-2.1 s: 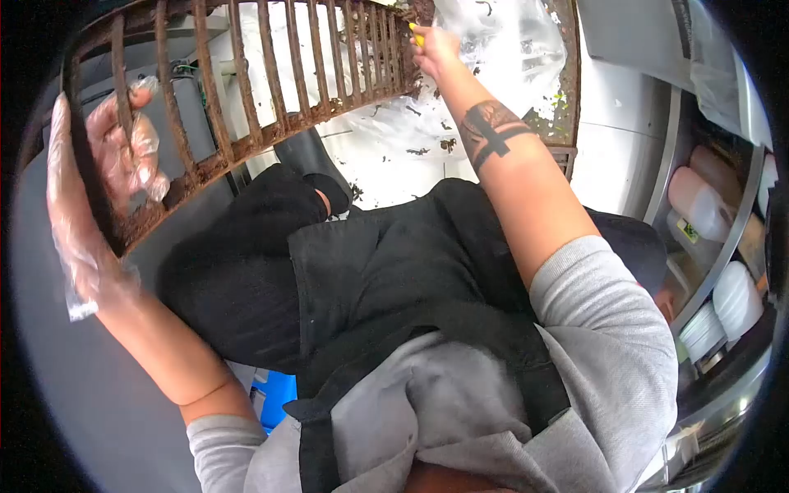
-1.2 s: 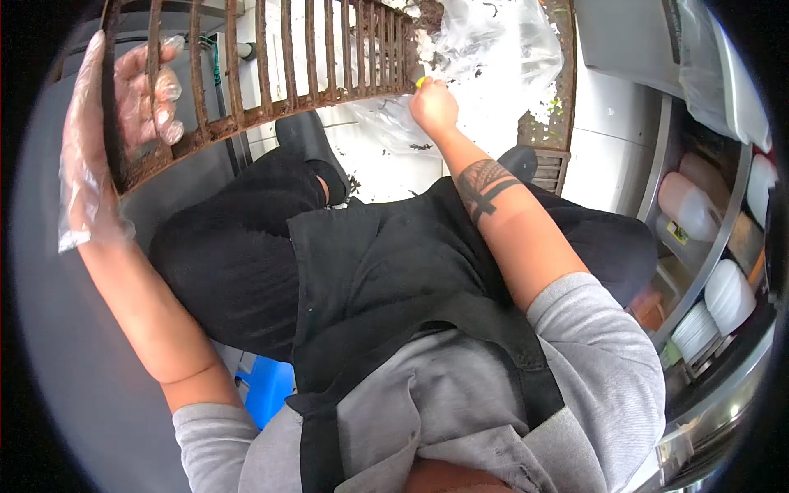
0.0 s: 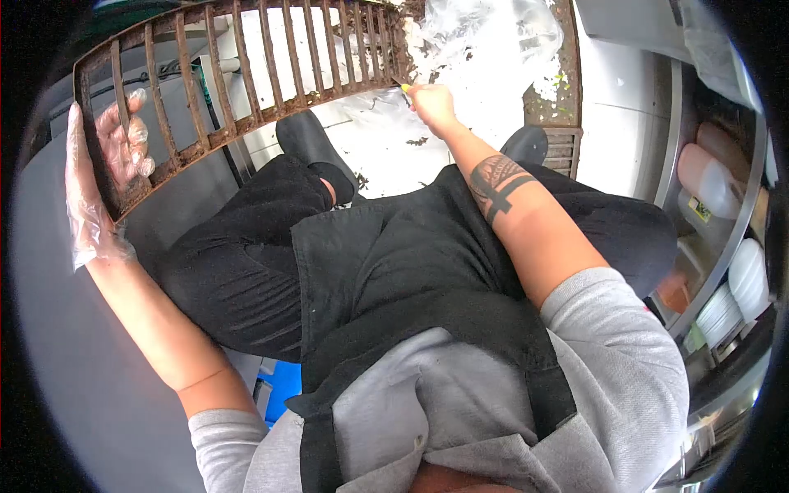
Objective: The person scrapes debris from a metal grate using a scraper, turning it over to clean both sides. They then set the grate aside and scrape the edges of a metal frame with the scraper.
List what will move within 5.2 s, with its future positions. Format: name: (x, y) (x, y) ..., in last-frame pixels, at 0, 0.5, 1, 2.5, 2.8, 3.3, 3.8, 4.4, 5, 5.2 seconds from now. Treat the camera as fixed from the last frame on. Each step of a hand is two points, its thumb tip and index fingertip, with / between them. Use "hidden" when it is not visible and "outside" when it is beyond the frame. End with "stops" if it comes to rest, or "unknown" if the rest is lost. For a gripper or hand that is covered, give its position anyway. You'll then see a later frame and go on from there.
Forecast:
rusty metal grate: (261, 57) (270, 51) (263, 52) (262, 39) (258, 41) (254, 41) stops
yellow-handled scraper: (406, 88) (403, 81) (397, 53) (388, 17) (394, 9) (389, 19) (405, 9) (388, 6) (417, 0) (406, 3)
right hand: (410, 90)/(408, 98) (408, 83)/(407, 84) (402, 55)/(401, 63) (388, 16)/(387, 19) (396, 5)/(393, 10) (392, 18)/(393, 24) (414, 2)/(407, 7) (389, 3)/(385, 8) outside/(415, 14) (409, 3)/(397, 15)

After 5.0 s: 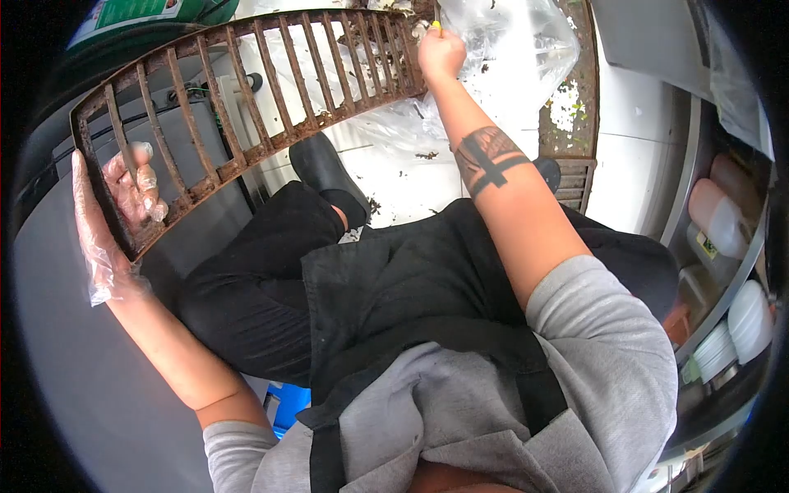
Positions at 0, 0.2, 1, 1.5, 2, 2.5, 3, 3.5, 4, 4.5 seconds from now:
rusty metal grate: (265, 84) (262, 85) (265, 82) (264, 86) (263, 85) (258, 84) (236, 128) (212, 208) (208, 196) (213, 198)
yellow-handled scraper: (436, 25) (424, 28) (406, 33) (418, 38) (401, 26) (426, 37) (451, 49) (414, 79) (400, 46) (405, 115)
left hand: (89, 150)/(145, 152) (90, 153)/(146, 151) (94, 153)/(144, 149) (92, 153)/(147, 153) (93, 152)/(147, 152) (97, 155)/(146, 154) (89, 158)/(145, 162) (56, 263)/(76, 202) (76, 246)/(86, 193) (66, 265)/(68, 199)
right hand: (432, 24)/(433, 39) (427, 28)/(415, 40) (408, 34)/(411, 42) (420, 34)/(410, 43) (402, 28)/(395, 35) (395, 2)/(384, 7) (450, 55)/(460, 60) (417, 81)/(423, 87) (418, 61)/(422, 57) (410, 112)/(417, 115)

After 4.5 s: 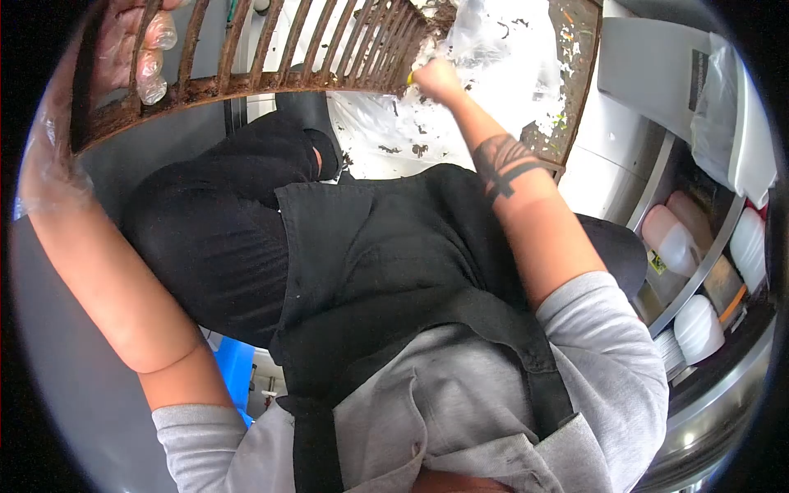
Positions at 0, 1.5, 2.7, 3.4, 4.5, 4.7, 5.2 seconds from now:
rusty metal grate: (277, 37) (313, 39) (317, 30) (307, 34) (306, 25) (302, 39) (306, 47)
yellow-handled scraper: (412, 78) hidden hidden hidden (419, 61) (407, 70) (408, 80)
right hand: (419, 75)/(422, 81) (404, 77)/(405, 80) (418, 48)/(424, 52) (421, 42)/(426, 50) (426, 54)/(427, 66) (415, 67)/(412, 75) (417, 77)/(414, 84)

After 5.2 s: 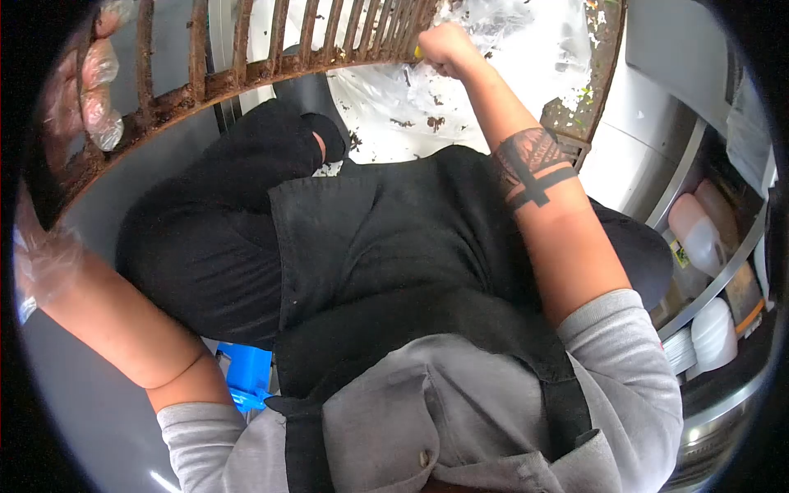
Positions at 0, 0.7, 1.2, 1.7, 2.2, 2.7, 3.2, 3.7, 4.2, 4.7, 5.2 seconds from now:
rusty metal grate: (265, 32) (267, 18) (238, 44) (283, 41) (246, 44) (291, 8) outside outside (305, 5) outside outside
yellow-handled scraper: (418, 52) (411, 54) hidden hidden hidden (428, 59) (434, 60) (439, 61) (444, 63) stops
right hand: (428, 48)/(425, 56) (415, 51)/(419, 59) (404, 50)/(408, 56) (445, 52)/(450, 56) (431, 53)/(437, 61) (448, 60)/(446, 73) (427, 58)/(429, 67) (398, 62)/(395, 62) (452, 67)/(455, 72) (406, 70)/(405, 71) (450, 65)/(453, 70)

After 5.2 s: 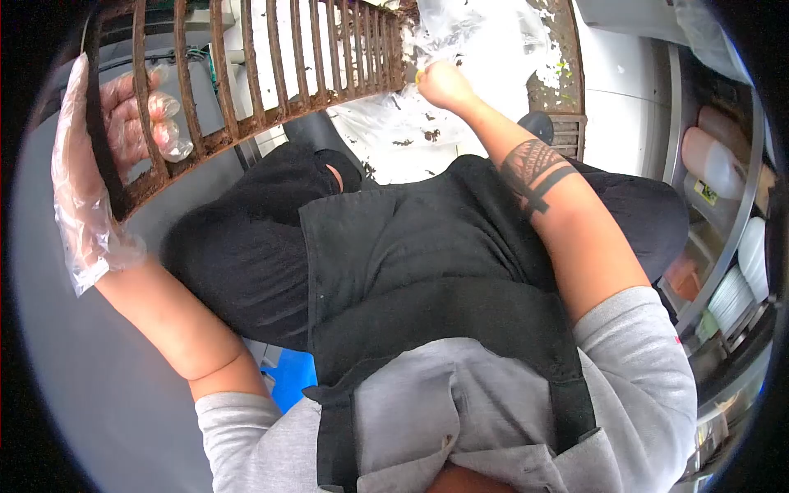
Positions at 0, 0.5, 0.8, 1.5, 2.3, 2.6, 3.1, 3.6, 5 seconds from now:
rusty metal grate: (271, 52) (275, 43) (272, 59) (267, 54) (265, 65) (255, 55) (250, 61) (245, 57) (249, 121)
yellow-handled scraper: (418, 76) (414, 75) (412, 74) (406, 73) (388, 77) (380, 79) (357, 83) (342, 80) hidden
left hand: (98, 62)/(156, 78) (100, 57)/(153, 73) (98, 78)/(153, 85) (97, 71)/(155, 81) (96, 61)/(158, 76) (86, 58)/(158, 74) (92, 57)/(161, 74) (91, 52)/(163, 71) (94, 41)/(160, 73)
right hand: (421, 80)/(426, 84) (394, 90)/(395, 91) (414, 94)/(419, 94) (405, 71)/(421, 78) (403, 81)/(411, 81) (383, 70)/(398, 77) (359, 76)/(384, 83) (343, 71)/(368, 81) (340, 111)/(348, 104)

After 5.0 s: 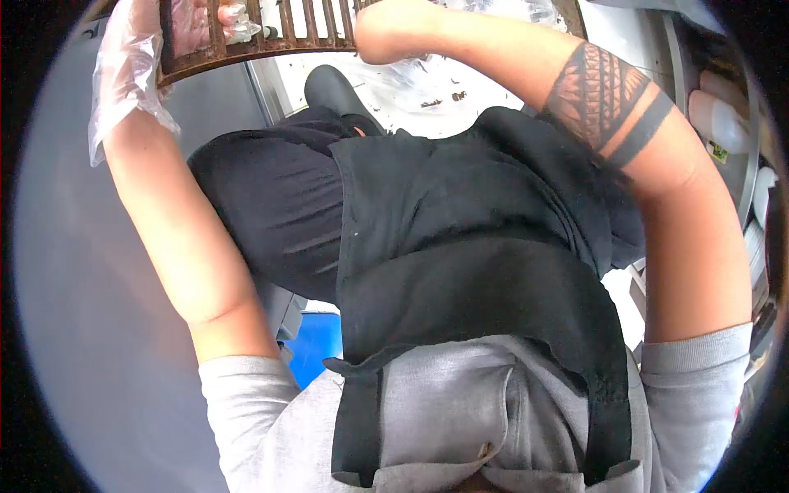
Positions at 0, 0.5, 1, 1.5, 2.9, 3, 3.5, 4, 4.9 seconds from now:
rusty metal grate: (306, 20) (313, 10) outside outside outside outside outside outside outside
yellow-handled scraper: hidden hidden (437, 22) (393, 26) (393, 29) (395, 29) (399, 28) (391, 21) outside
right hand: (379, 47)/(385, 45) (376, 40)/(388, 52) (451, 28)/(449, 35) (405, 19)/(401, 33) (405, 26)/(404, 40) (406, 26)/(402, 41) (409, 23)/(407, 38) (397, 21)/(409, 26) outside

